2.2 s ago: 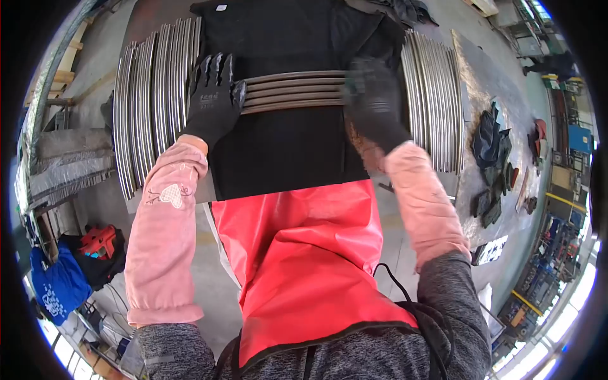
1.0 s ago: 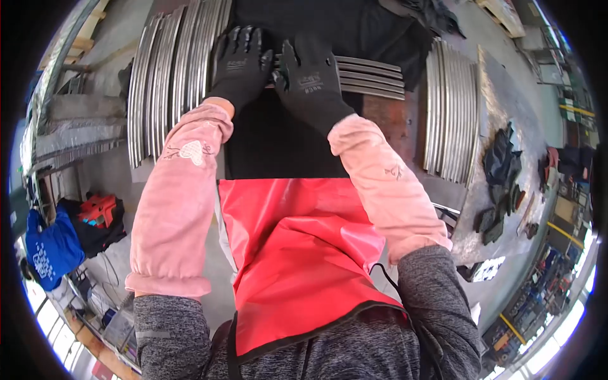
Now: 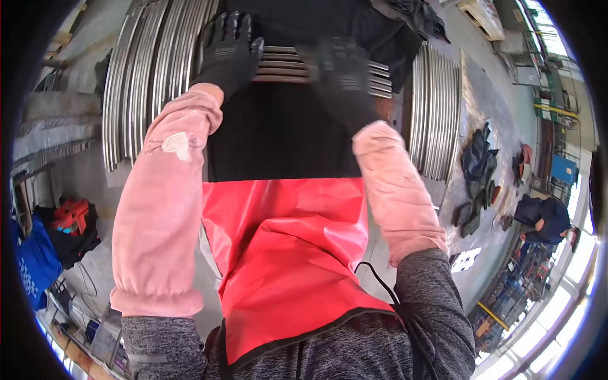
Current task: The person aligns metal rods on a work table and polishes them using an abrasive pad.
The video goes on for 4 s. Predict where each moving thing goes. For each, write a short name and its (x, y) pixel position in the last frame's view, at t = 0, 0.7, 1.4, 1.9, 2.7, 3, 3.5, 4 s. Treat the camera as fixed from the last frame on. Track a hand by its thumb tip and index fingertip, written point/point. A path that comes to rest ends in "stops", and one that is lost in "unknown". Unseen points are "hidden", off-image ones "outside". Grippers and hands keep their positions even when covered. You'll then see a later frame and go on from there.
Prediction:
bunch of four metal rods: (299, 65) (302, 66) (310, 65) (310, 64) (322, 61) (311, 61) (318, 60) (313, 58)
green abrasive pad: hidden (375, 72) (359, 70) (374, 71) (376, 72) (336, 72) (377, 73) (346, 62)
left hand: (256, 40)/(246, 17) (253, 40)/(245, 14) (259, 52)/(250, 28) (262, 51)/(245, 25) (258, 47)/(248, 21) (258, 42)/(248, 17) (263, 44)/(252, 19) (269, 57)/(267, 28)
right hand: (313, 63)/(320, 45) (365, 75)/(383, 56) (351, 73)/(366, 51) (369, 73)/(378, 62) (356, 76)/(377, 52) (323, 79)/(342, 50) (364, 75)/(387, 56) (336, 67)/(348, 46)

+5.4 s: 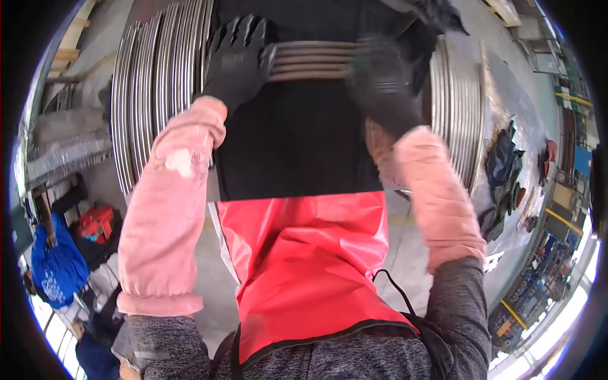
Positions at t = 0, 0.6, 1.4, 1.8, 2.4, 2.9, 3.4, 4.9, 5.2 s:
bunch of four metal rods: (312, 61) (316, 58) (307, 56) (311, 53) (305, 55) (303, 51) (308, 50) (306, 45) (305, 41)
green abrasive pad: (355, 65) (367, 61) (326, 56) (301, 55) hidden hidden (273, 49) hidden hidden
left hand: (271, 50)/(263, 22) (257, 53)/(253, 24) (263, 43)/(258, 18) (258, 45)/(254, 20) (258, 45)/(250, 20) (260, 38)/(248, 13) (255, 41)/(246, 14) (261, 32)/(252, 8) (258, 33)/(248, 9)
right hand: (348, 69)/(352, 50) (362, 63)/(380, 35) (318, 56)/(322, 29) (299, 55)/(301, 29) (297, 56)/(296, 28) (311, 46)/(309, 22) (274, 41)/(278, 12) (298, 44)/(301, 19) (321, 35)/(325, 21)

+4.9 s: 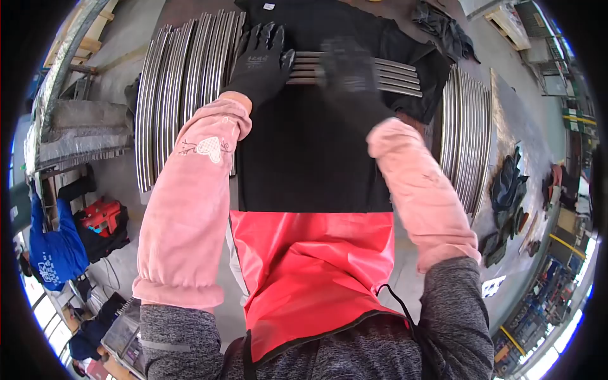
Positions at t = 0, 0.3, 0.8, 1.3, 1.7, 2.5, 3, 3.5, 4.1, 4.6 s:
bunch of four metal rods: (331, 69) (329, 66) (337, 68) (356, 70) (340, 61) (337, 62) (334, 61) (335, 60) (340, 59) (331, 60)
green abrasive pad: hidden hidden (403, 78) hidden hidden (393, 73) (381, 73) (331, 73) hidden hidden
left hand: (289, 52)/(282, 28) (286, 53)/(278, 29) (288, 49)/(279, 25) (306, 44)/(307, 19) (269, 48)/(268, 27) (291, 50)/(277, 25) (291, 47)/(277, 24) (289, 45)/(276, 22) (294, 47)/(285, 21) (299, 39)/(286, 16)
right hand: (323, 69)/(328, 45) (345, 61)/(349, 48) (400, 67)/(408, 51) (335, 61)/(344, 48) (316, 55)/(326, 38) (382, 67)/(390, 53) (369, 72)/(385, 49) (321, 73)/(339, 47) (324, 70)/(339, 43) (321, 66)/(328, 38)

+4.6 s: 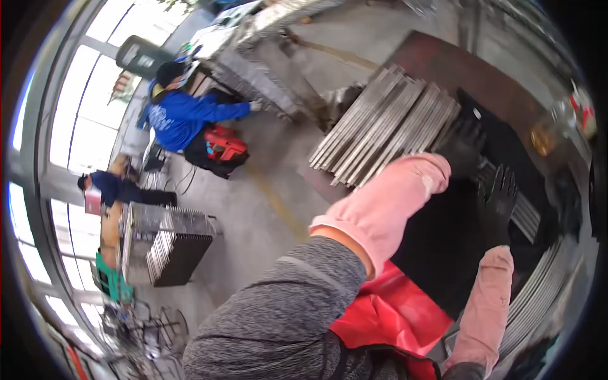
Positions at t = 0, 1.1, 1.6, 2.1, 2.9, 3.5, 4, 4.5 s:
green abrasive pad: hidden hidden hidden (504, 198) (529, 222) (498, 191) (503, 202) (511, 203)
left hand: (484, 156)/(486, 133) (482, 159)/(483, 132) (482, 150)/(486, 129) (479, 153)/(486, 134) (481, 157)/(488, 138) (486, 155)/(492, 133) (487, 153)/(492, 131) (473, 177)/(480, 153)
right hand: (485, 185)/(500, 167) (494, 185)/(504, 169) (491, 167)/(486, 157) (502, 194)/(520, 183) (517, 213)/(538, 207) (492, 193)/(516, 182) (504, 204)/(516, 197) (509, 202)/(517, 192)

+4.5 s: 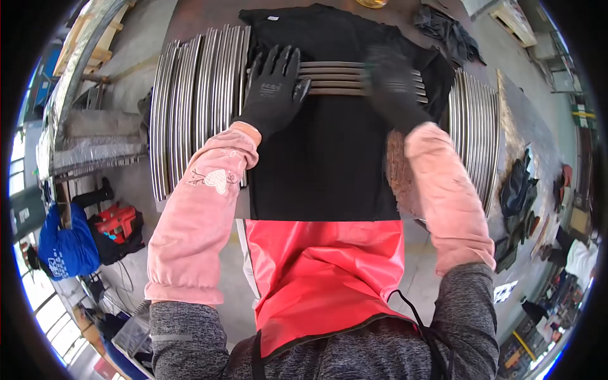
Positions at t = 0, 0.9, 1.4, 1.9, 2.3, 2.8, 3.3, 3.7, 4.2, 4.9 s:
bunch of four metal rods: (337, 78) (349, 89) (348, 90) (347, 105) (351, 112) (346, 121) (348, 125) (348, 129) (345, 145) (348, 145)
green abrasive pad: (369, 74) (407, 89) (408, 91) hidden hidden hidden (337, 134) (342, 141) (347, 149) hidden
left hand: (304, 80)/(296, 53) (305, 85)/(296, 63) (303, 72)/(294, 50) (307, 103)/(300, 75) unknown
right hand: (365, 75)/(369, 59) (390, 84)/(395, 70) (391, 85)/(398, 66) (377, 103)/(384, 85) (382, 109)/(392, 92) (355, 119)/(364, 100) (346, 128)/(354, 106) (363, 127)/(372, 109) (351, 143)/(357, 119) (372, 141)/(381, 124)

